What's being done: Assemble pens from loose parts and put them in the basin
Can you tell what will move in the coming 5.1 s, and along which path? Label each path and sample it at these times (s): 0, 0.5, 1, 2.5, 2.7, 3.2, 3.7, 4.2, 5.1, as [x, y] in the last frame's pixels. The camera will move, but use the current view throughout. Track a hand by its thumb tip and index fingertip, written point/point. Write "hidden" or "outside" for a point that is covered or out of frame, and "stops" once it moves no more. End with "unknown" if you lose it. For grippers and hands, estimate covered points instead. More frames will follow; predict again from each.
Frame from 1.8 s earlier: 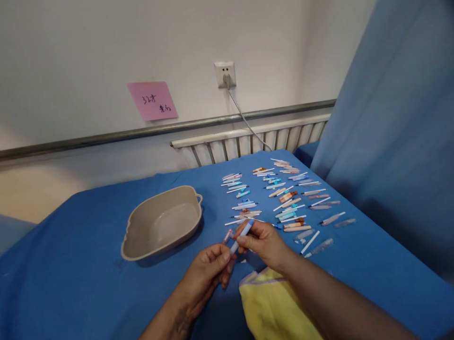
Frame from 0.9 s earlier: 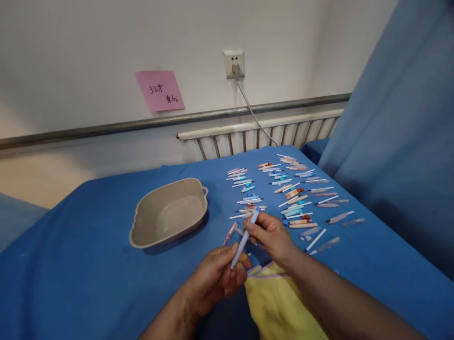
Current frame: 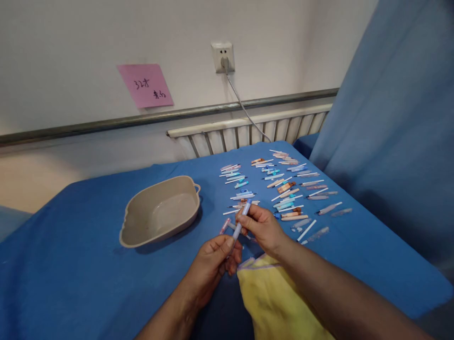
light blue pen barrel: [239, 228] [236, 229] [238, 231] [232, 248] [232, 242] [230, 249] [226, 229] [213, 236] [214, 236]
left hand: [236, 240]/[241, 249] [231, 238]/[235, 250] [241, 245]/[234, 250] [230, 235]/[244, 253] [240, 246]/[234, 254] [239, 248]/[232, 255] [216, 229]/[213, 238] [219, 233]/[214, 235] [221, 234]/[216, 235]
right hand: [238, 216]/[239, 221] [247, 207]/[237, 204] [244, 210]/[248, 216] [239, 216]/[242, 224] [236, 220]/[241, 227] [234, 222]/[240, 231] [233, 228]/[235, 224] [233, 227]/[234, 242] [232, 226]/[234, 244]

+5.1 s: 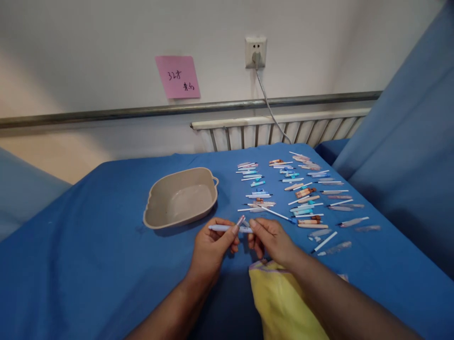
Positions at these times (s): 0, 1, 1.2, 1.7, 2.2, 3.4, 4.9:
right hand: [250, 221]/[250, 240] [248, 222]/[245, 231] [248, 224]/[248, 232] [247, 222]/[247, 239] [244, 228]/[248, 237] [250, 228]/[250, 228] [250, 223]/[249, 231]

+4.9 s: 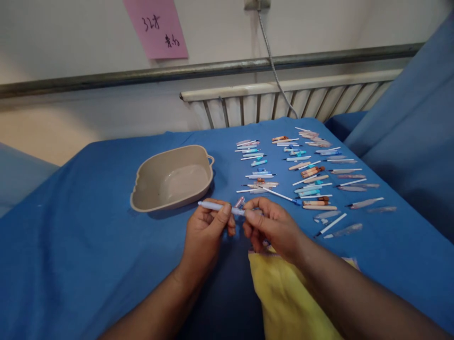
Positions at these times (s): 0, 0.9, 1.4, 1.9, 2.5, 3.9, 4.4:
light blue pen barrel: [228, 210] [226, 209] [219, 209] [222, 213] [225, 214] [225, 210] [239, 215]
left hand: [232, 207]/[229, 210] [233, 208]/[234, 210] [229, 207]/[230, 209] [237, 214]/[238, 212] [241, 215]/[241, 212] [233, 213]/[234, 204] [235, 214]/[238, 212]
right hand: [247, 207]/[245, 216] [252, 202]/[240, 210] [246, 210]/[249, 223] [247, 205]/[250, 225] [250, 201]/[249, 230] [251, 210]/[248, 202] [242, 222]/[234, 217]

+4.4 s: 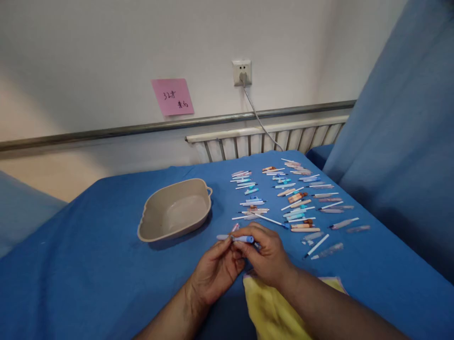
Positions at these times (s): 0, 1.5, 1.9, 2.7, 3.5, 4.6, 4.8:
light blue pen barrel: [236, 239] [243, 242] [229, 235] [230, 236] [236, 250] [240, 239] [241, 239]
left hand: [232, 239]/[235, 237] [247, 247]/[246, 245] [232, 233]/[236, 230] [235, 234]/[237, 231] [240, 250]/[237, 245] [241, 246]/[244, 237] [242, 247]/[244, 237]
right hand: [238, 244]/[231, 240] [243, 236]/[243, 236] [257, 231]/[263, 233] [261, 241]/[256, 236] [259, 237]/[256, 238] [260, 217]/[261, 220] [260, 217]/[260, 221]

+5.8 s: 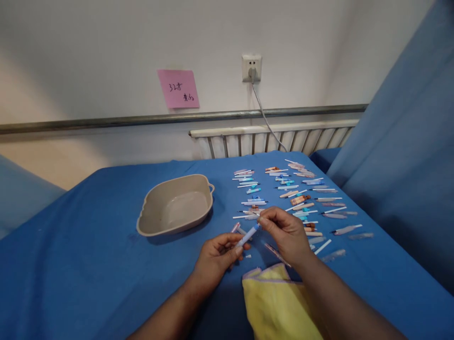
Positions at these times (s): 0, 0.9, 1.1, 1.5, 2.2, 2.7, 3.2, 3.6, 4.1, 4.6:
light blue pen barrel: [243, 241] [245, 241] [245, 242] [247, 241] [227, 225] [224, 222] [221, 219] [224, 223] [228, 226] [228, 223]
blue pen tip cone: [289, 227] [289, 227] [289, 227] [289, 227] [289, 227] [289, 227] [289, 227] [281, 230] [273, 222] [263, 215]
white pen refill: [268, 220] [268, 220] [268, 220] [268, 220] [268, 220] [268, 220] [268, 220] [267, 221] [248, 222] [249, 235]
left hand: [246, 248]/[245, 240] [249, 250]/[250, 242] [248, 250]/[249, 244] [248, 249]/[252, 244] [228, 229]/[235, 227] [224, 222]/[232, 226] [221, 221]/[229, 224] [224, 224]/[230, 230] [226, 229]/[232, 240] [227, 226]/[231, 238]
right hand: [261, 220]/[262, 226] [259, 221]/[261, 225] [257, 222]/[261, 227] [258, 220]/[256, 225] [278, 200]/[279, 205] [325, 184]/[325, 186] [291, 200]/[290, 203] [284, 228]/[282, 228] [266, 229]/[266, 234] [265, 214]/[265, 219]

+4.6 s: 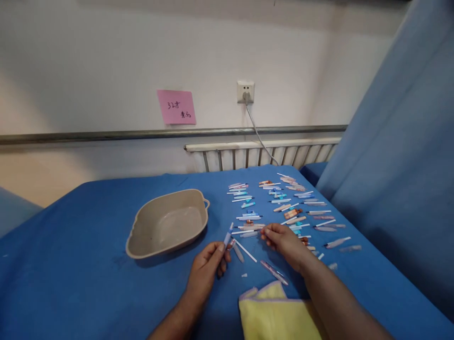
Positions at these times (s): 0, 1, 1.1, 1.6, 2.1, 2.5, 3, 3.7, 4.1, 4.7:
light blue pen barrel: [226, 241] [241, 257] [242, 257] [240, 256] [239, 257] [239, 257] [239, 257] [238, 285] [238, 282] [242, 264]
blue pen tip cone: [261, 231] [258, 242] [258, 242] [259, 239] [251, 246] [250, 248] [252, 246] [252, 250] stops
left hand: [226, 244]/[229, 257] [241, 260]/[244, 270] [241, 261]/[244, 269] [240, 260]/[242, 267] [239, 261]/[242, 268] [239, 261]/[242, 268] [241, 259]/[243, 266] [244, 265]/[250, 277] [244, 264]/[247, 276] [246, 265]/[242, 272]
right hand: [262, 230]/[262, 236] [261, 232]/[256, 235] [261, 232]/[256, 237] [262, 231]/[257, 235] [255, 238]/[256, 242] [254, 240]/[255, 243] [259, 237]/[253, 236] [257, 239]/[253, 239] [255, 241]/[251, 239] [253, 242]/[249, 238]

